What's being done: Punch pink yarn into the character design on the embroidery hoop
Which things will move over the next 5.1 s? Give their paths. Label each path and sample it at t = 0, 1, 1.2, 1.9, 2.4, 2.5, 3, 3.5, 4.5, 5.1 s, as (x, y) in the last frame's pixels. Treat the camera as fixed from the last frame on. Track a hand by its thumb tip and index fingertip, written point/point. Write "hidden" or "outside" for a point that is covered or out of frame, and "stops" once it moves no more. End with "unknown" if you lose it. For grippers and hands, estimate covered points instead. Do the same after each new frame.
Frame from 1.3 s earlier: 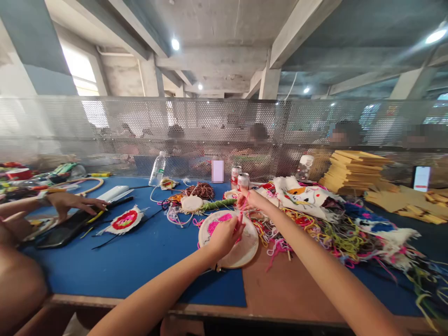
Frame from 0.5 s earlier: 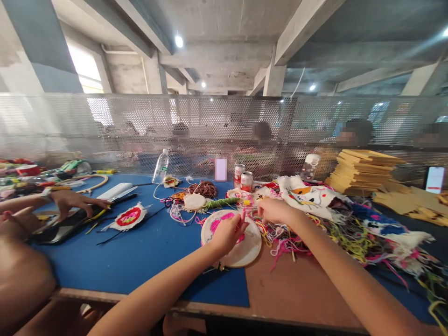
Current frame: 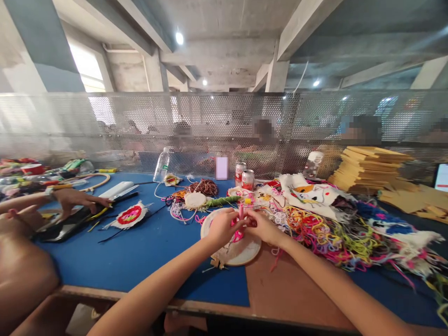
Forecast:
embroidery hoop with pink character design: (231, 237) (233, 228) stops
pink punch needle: (242, 213) (251, 221) (257, 220) (263, 217) (257, 232) (254, 231) (262, 219) (257, 222) (255, 223) (260, 220)
left hand: (245, 219)/(239, 225) (226, 217)/(215, 209) (226, 218)/(216, 207) stops
right hand: (242, 231)/(241, 222) (246, 228)/(244, 230) (251, 228)/(247, 229) (253, 225)/(251, 224) (247, 232)/(244, 234) (246, 231)/(245, 234) (253, 224)/(250, 225) stops

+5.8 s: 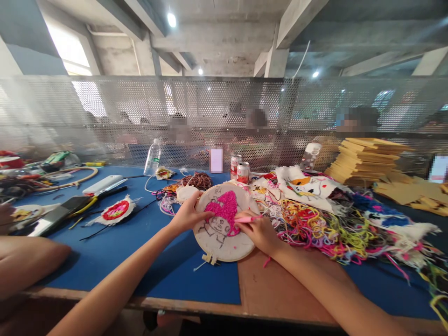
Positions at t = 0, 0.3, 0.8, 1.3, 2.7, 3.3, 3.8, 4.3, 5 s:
pink punch needle: (244, 219) (253, 213) (253, 213) (245, 221) (258, 215) (260, 222) (258, 216) (257, 217) (250, 225)
right hand: (237, 222)/(235, 223) (244, 218)/(241, 219) (245, 218)/(240, 219) (236, 220)/(235, 223) (246, 218)/(244, 220) (243, 223)/(240, 223) (243, 221)/(243, 222) (241, 223)/(241, 224) (238, 226)/(235, 225)

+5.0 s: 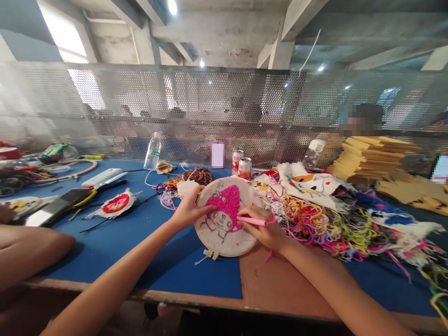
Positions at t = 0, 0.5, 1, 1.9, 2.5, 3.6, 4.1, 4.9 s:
pink punch needle: (252, 220) (260, 216) (262, 214) (250, 219) (253, 216) (250, 217) (245, 224) (258, 213)
right hand: (240, 221)/(237, 220) (248, 218)/(245, 220) (250, 217)/(247, 220) (238, 221)/(239, 223) (241, 218)/(240, 224) (239, 220)/(240, 226) (234, 225)/(235, 226) (245, 215)/(244, 220)

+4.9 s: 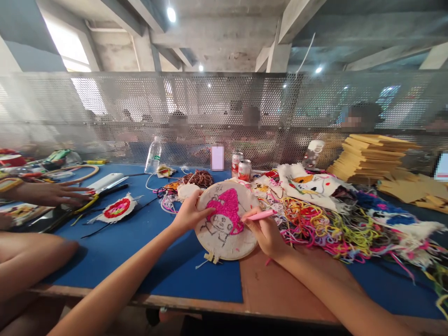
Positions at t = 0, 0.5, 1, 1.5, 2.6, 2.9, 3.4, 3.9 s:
pink punch needle: (258, 216) (260, 215) (259, 216) (246, 230) (252, 220) (247, 224) (249, 214) (252, 213)
right hand: (245, 218)/(244, 222) (247, 218)/(245, 222) (246, 219)/(244, 223) (234, 229)/(237, 231) (240, 224)/(239, 230) (237, 229)/(234, 231) (241, 222)/(236, 222) (243, 221)/(239, 221)

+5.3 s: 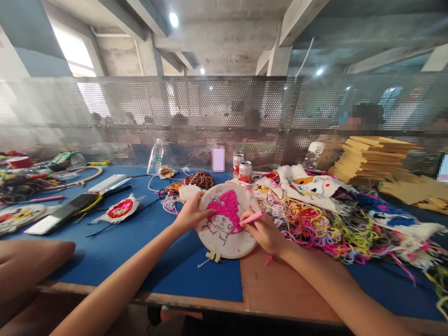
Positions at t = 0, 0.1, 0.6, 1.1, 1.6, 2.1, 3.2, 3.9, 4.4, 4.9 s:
right hand: (242, 222)/(242, 227) (243, 221)/(243, 227) (246, 221)/(244, 226) (247, 221)/(246, 226) (242, 225)/(243, 231) (240, 227)/(238, 228) (245, 221)/(243, 223) (250, 218)/(247, 222) (243, 224)/(242, 227) (251, 217)/(246, 220)

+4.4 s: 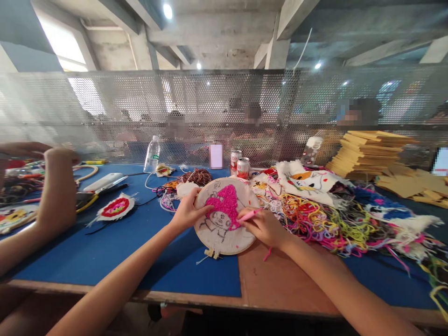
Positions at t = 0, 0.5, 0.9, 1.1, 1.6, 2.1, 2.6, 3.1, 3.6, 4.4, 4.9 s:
pink punch needle: (246, 217) (255, 208) (248, 221) (249, 210) (248, 210) (251, 208) (254, 207) (255, 207) (253, 215) (250, 211) (254, 207)
right hand: (241, 220)/(239, 224) (248, 213)/(244, 216) (242, 221)/(239, 225) (243, 216)/(241, 218) (241, 217)/(240, 219) (245, 217)/(241, 213) (246, 214)/(244, 214) (248, 215)/(245, 217) (245, 219)/(241, 222) (241, 216)/(238, 218) (245, 214)/(244, 215)

